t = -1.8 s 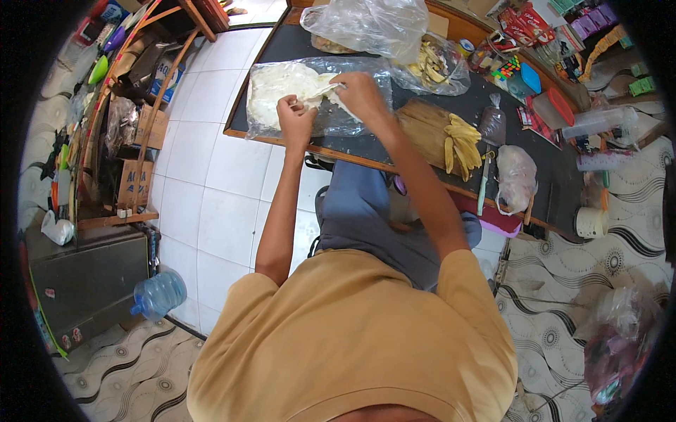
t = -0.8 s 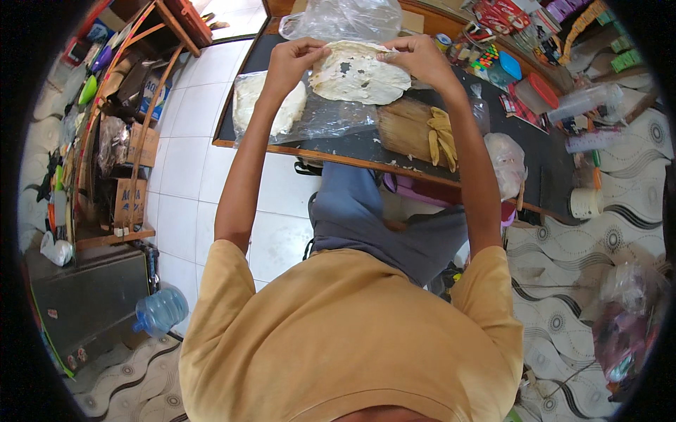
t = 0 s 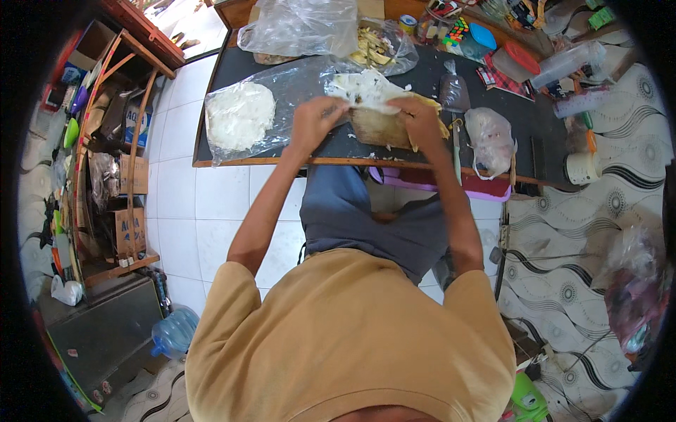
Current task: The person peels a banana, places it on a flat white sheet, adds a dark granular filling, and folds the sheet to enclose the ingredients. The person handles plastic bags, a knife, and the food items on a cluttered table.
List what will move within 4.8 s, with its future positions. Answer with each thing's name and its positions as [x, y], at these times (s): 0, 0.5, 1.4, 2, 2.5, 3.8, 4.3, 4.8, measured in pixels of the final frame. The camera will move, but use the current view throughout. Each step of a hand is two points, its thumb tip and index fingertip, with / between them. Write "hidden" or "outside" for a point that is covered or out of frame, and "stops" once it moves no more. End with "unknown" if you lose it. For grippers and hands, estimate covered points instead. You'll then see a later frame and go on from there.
cream round pastry wrapper with holes: [368, 91] [368, 114] stops
clear plastic bag of pastry wrappers: [256, 113] [254, 114] [244, 107] [244, 107] [244, 107] [239, 127] stops
left hand: [343, 110]/[342, 102] [314, 138]/[283, 101] [259, 120]/[255, 110] [285, 116]/[278, 102] [338, 168]/[335, 153] [331, 144]/[324, 146] stops
right hand: [396, 113]/[390, 102] [386, 146]/[381, 136] [379, 153]/[382, 135] [383, 159]/[383, 151] [349, 175]/[347, 167] [284, 112]/[291, 106] [281, 109]/[293, 102] [282, 111]/[294, 100]

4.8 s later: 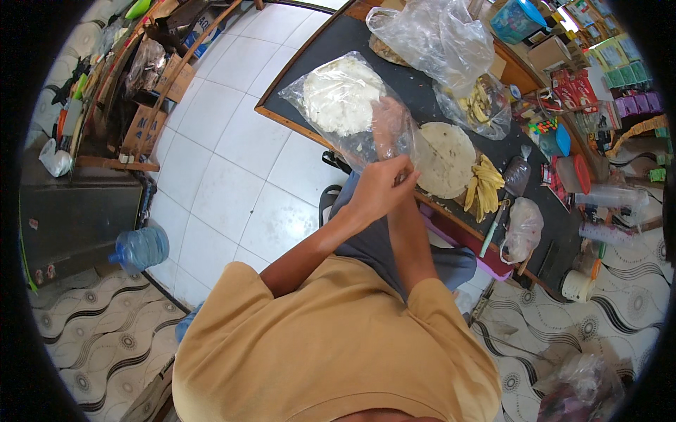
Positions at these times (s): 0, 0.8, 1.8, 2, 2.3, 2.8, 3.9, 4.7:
clear plastic bag of pastry wrappers: [352, 105] [361, 107] [370, 111] [369, 111] [372, 110] [364, 113] [358, 112] [354, 110]
right hand: [369, 106]/[384, 102] [376, 106]/[384, 107] [374, 111]/[382, 105] [375, 112]/[384, 103] [377, 106]/[382, 100] [376, 104]/[383, 98] [377, 102]/[377, 101] [370, 99]/[366, 90]

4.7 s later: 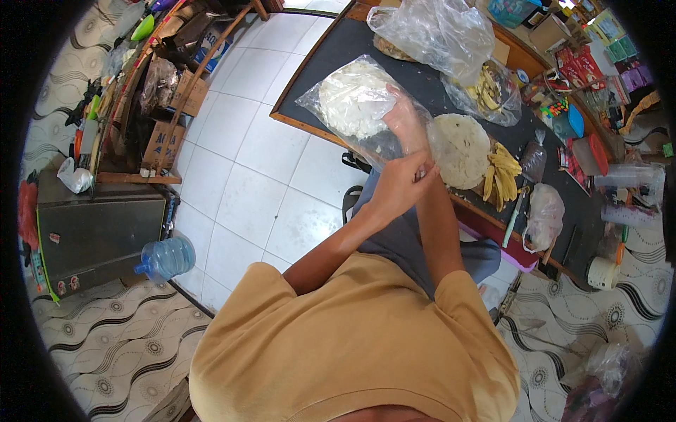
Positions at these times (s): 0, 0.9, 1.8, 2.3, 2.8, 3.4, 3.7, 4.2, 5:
white round pastry wrapper: [371, 104] [392, 121] [534, 126] [555, 127] [547, 121] [488, 136] [476, 126] [454, 146] [454, 143]
clear plastic bag of pastry wrappers: [363, 107] [367, 108] [383, 108] [369, 111] [356, 93] stops
left hand: [438, 170]/[426, 170] [431, 163]/[422, 165] [387, 96]/[377, 100] [383, 161]/[362, 109] [367, 106]/[353, 73] [450, 117]/[469, 106] [444, 106]/[466, 99] [428, 155]/[444, 138] [466, 172]/[468, 145]
right hand: [382, 96]/[378, 88] [422, 118]/[407, 120] [576, 151]/[563, 124] [597, 153]/[589, 131] [588, 142]/[578, 120] [538, 148]/[526, 138] [520, 138]/[512, 132] [478, 171]/[479, 167] [494, 205]/[499, 205]

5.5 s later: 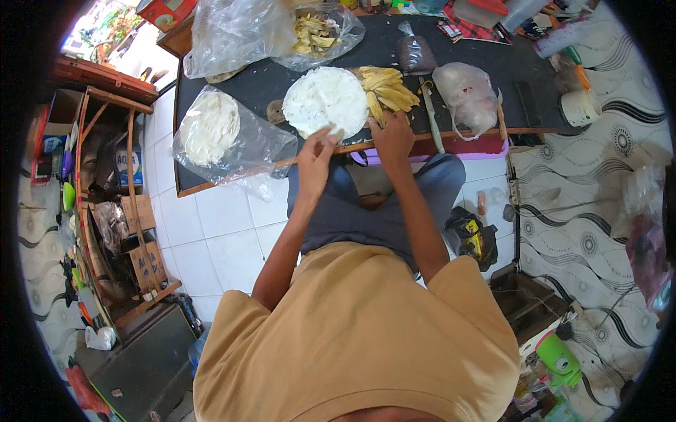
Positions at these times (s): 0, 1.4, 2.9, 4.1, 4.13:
yellow banana slice: [376, 109] [334, 120] stops
left hand: [333, 138]/[330, 131] [329, 154]/[331, 151] [309, 135]/[316, 144] [317, 124]/[327, 128] [317, 123]/[327, 128]
right hand: [372, 120]/[385, 117] [347, 126]/[344, 115] [351, 134]/[354, 134] [363, 124]/[359, 127] [363, 124]/[360, 126]

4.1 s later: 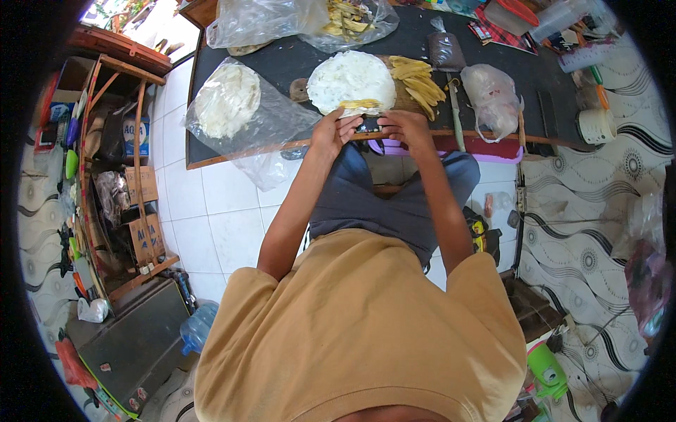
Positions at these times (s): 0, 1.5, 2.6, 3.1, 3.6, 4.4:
white round pastry wrapper: [352, 84] [351, 88] [350, 89] [343, 78] [286, 75] [255, 120]
yellow banana slice: [360, 103] [364, 106] [386, 105] stops
left hand: [340, 107]/[350, 112] [339, 120]/[346, 123] [340, 120]/[347, 119] [354, 135]/[328, 116] [273, 80]/[258, 63] [263, 154]/[264, 129]
right hand: [388, 113]/[384, 115] [369, 114]/[373, 103] [378, 102]/[377, 95] [353, 45]/[353, 41] [265, 41]/[270, 44] [288, 126]/[282, 120]

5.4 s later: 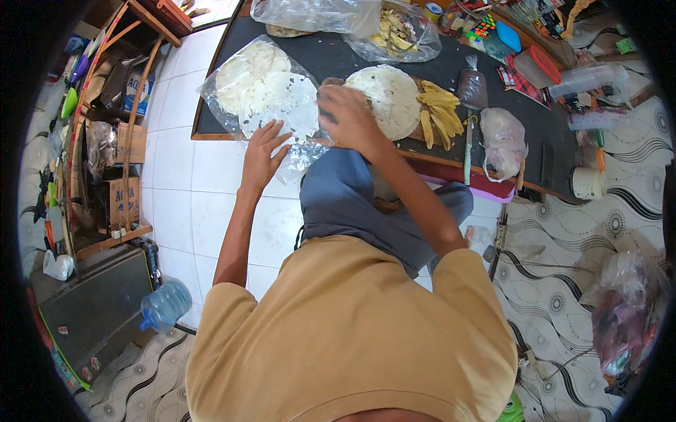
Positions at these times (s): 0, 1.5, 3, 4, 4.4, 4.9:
white round pastry wrapper: [281, 107] [279, 109] [378, 101] stops
left hand: [288, 148]/[290, 134] [284, 143]/[288, 134] [359, 128]/[363, 121] [399, 118]/[401, 90] [393, 119]/[388, 99] [360, 138]/[360, 133]
right hand: [324, 118]/[322, 107] [377, 103]/[381, 88] [399, 131]/[396, 121] [430, 136]/[441, 129] [421, 135]/[433, 127] [423, 128]/[434, 117]

